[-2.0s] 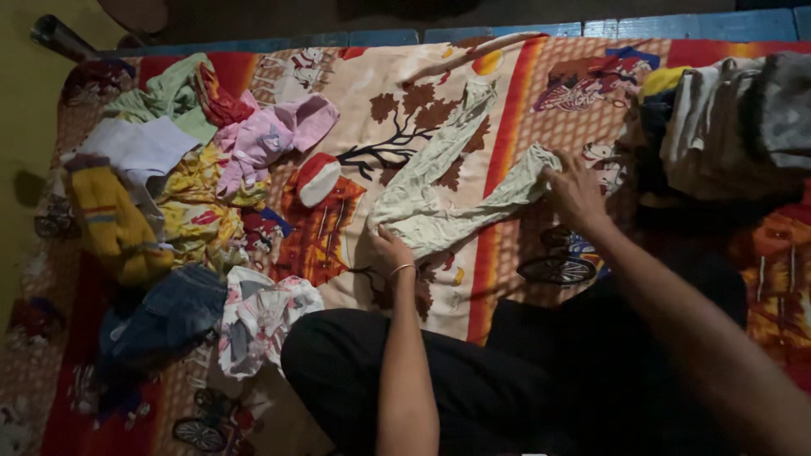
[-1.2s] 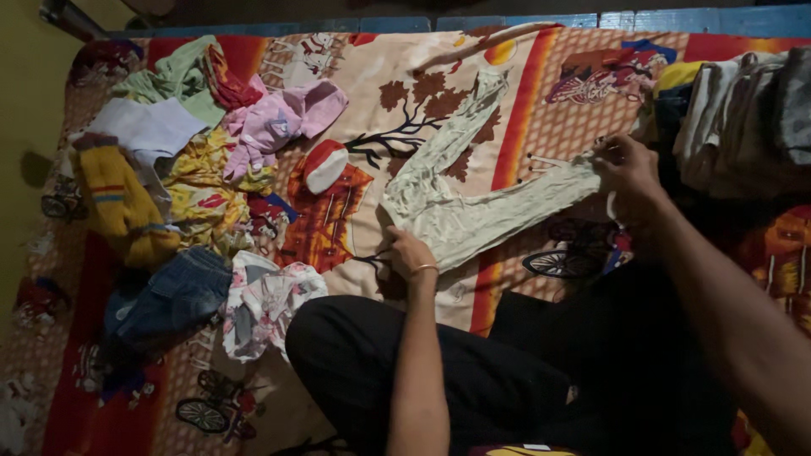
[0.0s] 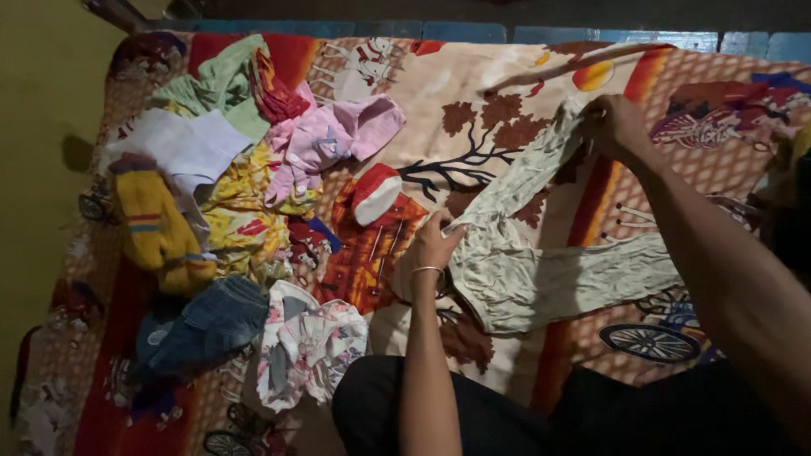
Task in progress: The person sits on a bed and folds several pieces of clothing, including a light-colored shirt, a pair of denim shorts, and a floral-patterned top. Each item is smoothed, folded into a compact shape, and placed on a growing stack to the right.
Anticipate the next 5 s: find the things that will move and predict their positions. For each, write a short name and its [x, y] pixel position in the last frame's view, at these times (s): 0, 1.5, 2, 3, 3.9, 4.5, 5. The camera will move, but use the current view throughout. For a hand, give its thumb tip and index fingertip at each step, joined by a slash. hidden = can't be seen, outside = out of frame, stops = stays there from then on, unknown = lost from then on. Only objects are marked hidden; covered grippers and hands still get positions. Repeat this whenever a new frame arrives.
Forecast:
pale green pants: [502, 262] [503, 258] [523, 266] [508, 257] [564, 255] [558, 244] [549, 236]
left hand: [464, 227]/[451, 222] [429, 218]/[419, 211] [504, 233]/[488, 199] [444, 225]/[451, 214] [476, 294]/[474, 279] [465, 236]/[450, 225] [453, 227]/[431, 225]
right hand: [584, 125]/[588, 114] [628, 129]/[617, 89] [528, 199]/[513, 173] [590, 146]/[587, 138] [686, 258]/[694, 247] [688, 207]/[697, 196] [679, 198]/[699, 187]

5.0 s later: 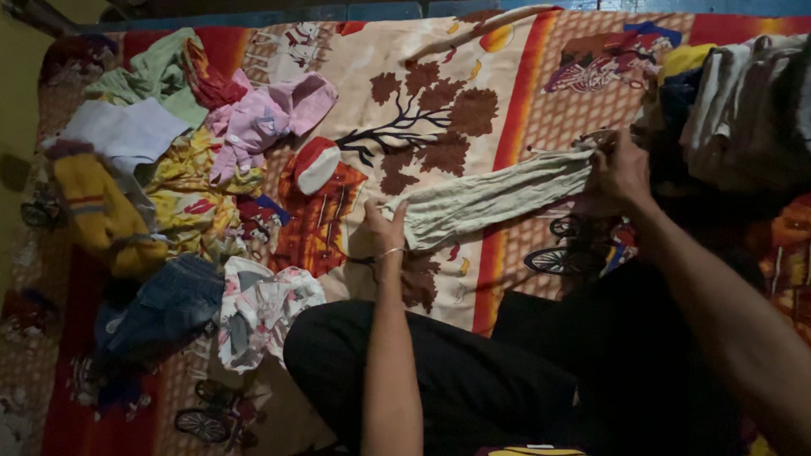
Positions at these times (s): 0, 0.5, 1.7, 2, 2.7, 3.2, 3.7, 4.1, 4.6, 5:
left hand: [405, 199]/[385, 201] [450, 220]/[438, 206] [454, 217]/[455, 190] [460, 237]/[435, 185] [457, 245]/[433, 184] [458, 246]/[431, 185] [457, 248]/[433, 186] [455, 257]/[433, 184] [419, 237]/[373, 222] [429, 232]/[386, 200]
right hand: [596, 150]/[611, 138] [576, 157]/[577, 154] [600, 159]/[608, 164] [609, 164]/[618, 168] [620, 146]/[617, 145] [582, 182]/[588, 177] [585, 164]/[583, 134] [587, 182]/[578, 139] [582, 170]/[583, 144] [590, 167]/[583, 148]

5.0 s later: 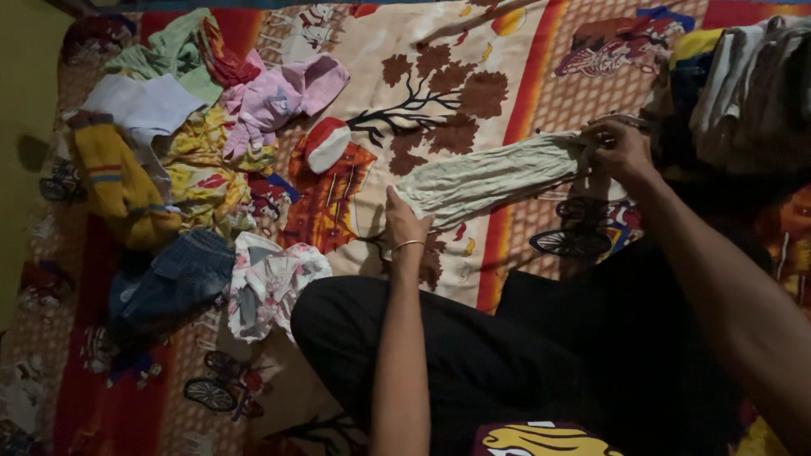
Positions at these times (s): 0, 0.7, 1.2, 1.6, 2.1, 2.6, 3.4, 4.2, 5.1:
pale green pants: [489, 176] [492, 175] [493, 176] [501, 177] [492, 173] [483, 174] [461, 193] [486, 187] [471, 185]
left hand: [430, 214]/[388, 182] [426, 232]/[383, 181] [472, 224]/[461, 184] [477, 223]/[467, 182] [492, 226]/[491, 191] [481, 182]/[459, 164] [518, 145]/[515, 141] [482, 183]/[470, 167] [478, 181]/[463, 176]
right hand: [593, 151]/[586, 131] [595, 153]/[597, 126] [507, 205]/[489, 178] [594, 149]/[618, 130] [565, 152]/[575, 136] [501, 211]/[498, 189] [535, 189]/[550, 188] [546, 177]/[550, 182] [534, 174]/[541, 179]

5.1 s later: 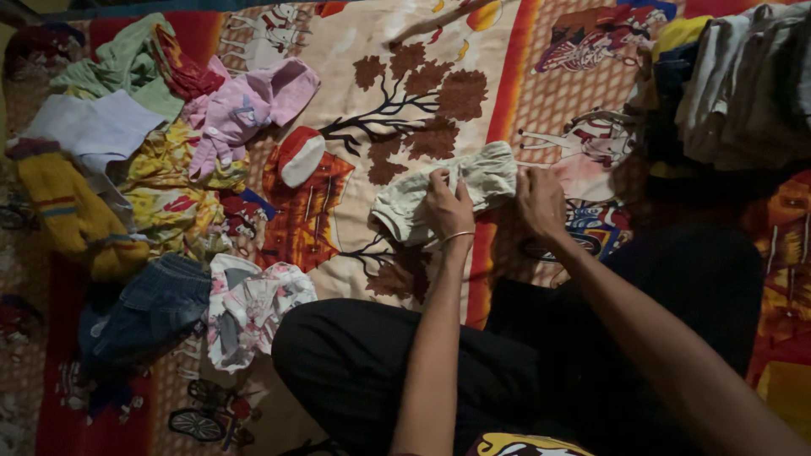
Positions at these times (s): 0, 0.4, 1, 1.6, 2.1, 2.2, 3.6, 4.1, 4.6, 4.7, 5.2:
pale green pants: [454, 186] [440, 196] [438, 195] [436, 196] [448, 193] [455, 188] [483, 187] [492, 182] [502, 182] [497, 183] [493, 191]
left hand: [461, 181]/[446, 178] [487, 176]/[465, 168] [481, 196]/[487, 178] [453, 178]/[453, 171] [462, 199]/[437, 169] [458, 197]/[445, 168] [464, 175]/[454, 175] [464, 165]/[458, 151] [498, 147]/[482, 143] [483, 142]/[469, 139] [453, 166]/[451, 169]
right hand: [518, 172]/[526, 176] [510, 179]/[520, 173] [508, 174]/[512, 152] [484, 204]/[483, 166] [500, 181]/[505, 157] [502, 173]/[522, 156] [515, 201]/[508, 163] [521, 194]/[519, 165] [515, 188]/[525, 168] [520, 179]/[527, 164] [523, 155]/[518, 149]

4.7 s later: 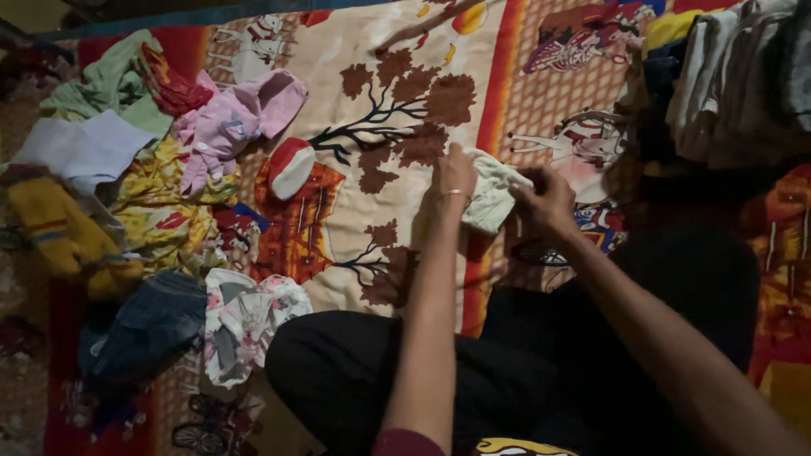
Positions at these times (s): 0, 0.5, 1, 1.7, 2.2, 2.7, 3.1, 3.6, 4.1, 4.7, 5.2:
pale green pants: [490, 191] [487, 201] [478, 194] [483, 192] [475, 183] [471, 194] [475, 196] [468, 196] [468, 187] [501, 200] [581, 158]
left hand: [476, 150]/[462, 148] [445, 176]/[443, 179] [437, 169]/[433, 173] [437, 159]/[435, 168] [449, 185]/[440, 194] [433, 198]/[426, 199] [473, 180]/[473, 153] [466, 192]/[441, 161] [464, 204]/[429, 177] [468, 176]/[438, 165] [527, 126]/[508, 131]
right hand: [513, 188]/[520, 172] [515, 163]/[510, 157] [514, 159]/[515, 151] [524, 162]/[534, 163] [504, 186]/[515, 182] [517, 187]/[521, 181] [490, 185]/[487, 158] [477, 200]/[489, 163] [478, 186]/[490, 167] [518, 186]/[511, 165] [600, 147]/[613, 125]

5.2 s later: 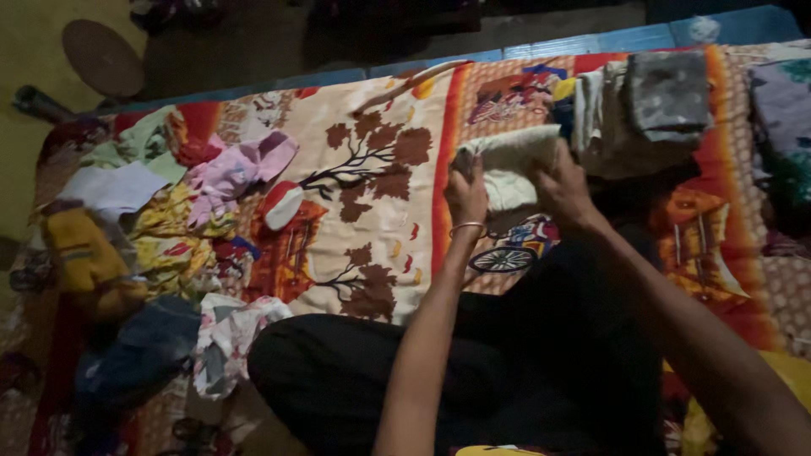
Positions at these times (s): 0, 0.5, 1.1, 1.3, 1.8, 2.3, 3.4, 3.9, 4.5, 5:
pale green pants: [509, 166] [682, 93] [671, 95] [654, 95] [636, 96] [607, 105] [634, 96] [646, 101] [646, 101] hidden
left hand: [479, 158]/[469, 166] [647, 115]/[611, 63] [642, 118]/[635, 68] [624, 122]/[610, 73] [616, 117]/[622, 77] [603, 134]/[601, 92] [613, 137]/[611, 88] [511, 159]/[507, 121] [388, 200]/[375, 179] [328, 215]/[321, 200]
right hand: [529, 164]/[538, 149] [714, 83]/[719, 74] [707, 82]/[717, 64] [688, 79]/[708, 68] [634, 91]/[642, 73] [605, 109]/[611, 80] [621, 104]/[636, 69] [521, 143]/[521, 118] [401, 206]/[392, 189] [344, 223]/[333, 204]

